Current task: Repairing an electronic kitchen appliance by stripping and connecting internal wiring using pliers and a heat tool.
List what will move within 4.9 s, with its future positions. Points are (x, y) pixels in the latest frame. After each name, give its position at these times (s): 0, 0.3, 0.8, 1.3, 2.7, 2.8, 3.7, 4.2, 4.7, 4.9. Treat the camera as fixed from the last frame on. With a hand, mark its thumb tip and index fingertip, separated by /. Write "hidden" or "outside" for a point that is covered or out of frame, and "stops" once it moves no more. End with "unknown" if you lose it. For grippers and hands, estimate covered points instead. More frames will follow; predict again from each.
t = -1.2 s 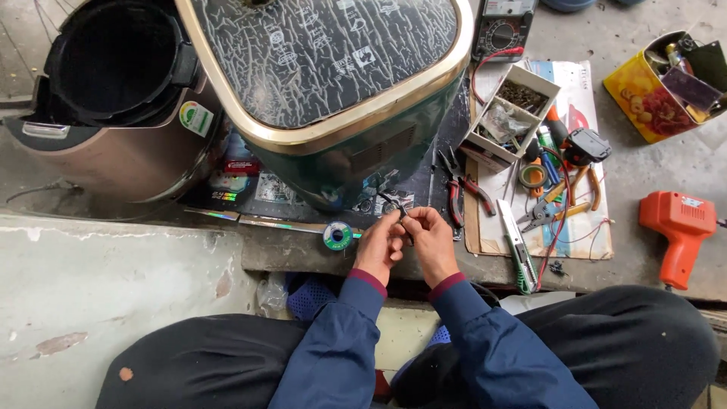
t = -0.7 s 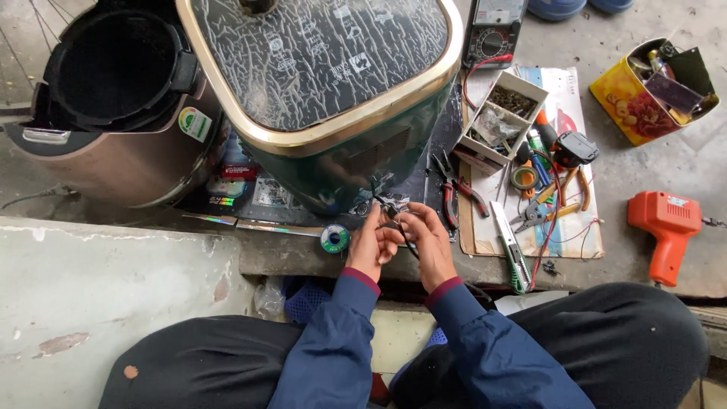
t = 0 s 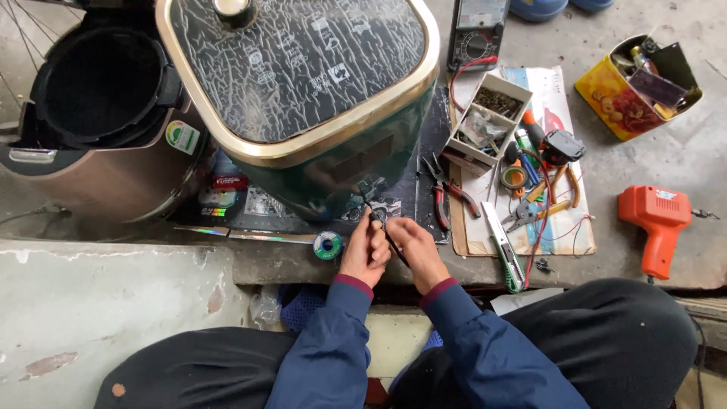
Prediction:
left hand: (364, 208)/(374, 227) (368, 207)/(377, 227) (370, 207)/(383, 231) (360, 202)/(378, 230) (360, 201)/(380, 240) (362, 202)/(380, 237) (356, 202)/(391, 236) (359, 207)/(397, 238) stops
right hand: (392, 225)/(390, 221) (388, 210)/(379, 201) (389, 192)/(382, 193) (387, 234)/(382, 236) (381, 221)/(383, 223) (380, 224)/(385, 225) (382, 228)/(393, 213) (383, 221)/(381, 223) (393, 225)/(390, 229) (393, 222)/(403, 226)

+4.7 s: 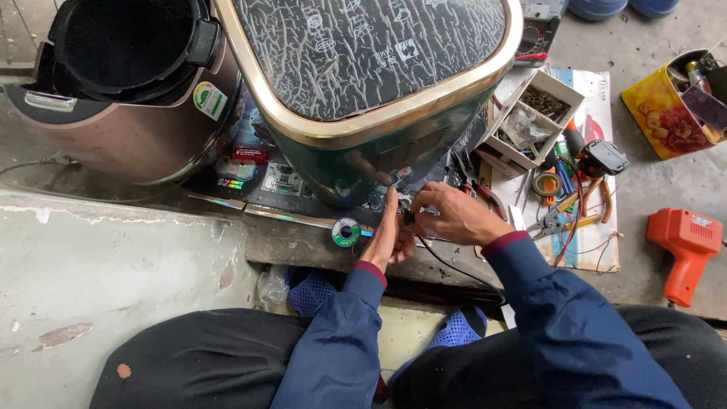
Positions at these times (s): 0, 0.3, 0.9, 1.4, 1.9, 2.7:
black power cord: (424, 243) (424, 242) (428, 239) (430, 233) (432, 230) (414, 214)
strip of black electrical tape: (409, 217) (415, 217) (424, 203) (428, 197) (418, 206) hidden
left hand: (386, 192)/(421, 232) (387, 193)/(424, 231) (420, 211)/(417, 217) (416, 209)/(413, 212) (412, 212)/(412, 214) (392, 207)/(404, 214)
right hand: (421, 217)/(415, 221) (421, 214)/(430, 220) (439, 195)/(436, 182) (446, 178)/(447, 161) (430, 201)/(428, 207) (410, 234)/(405, 227)

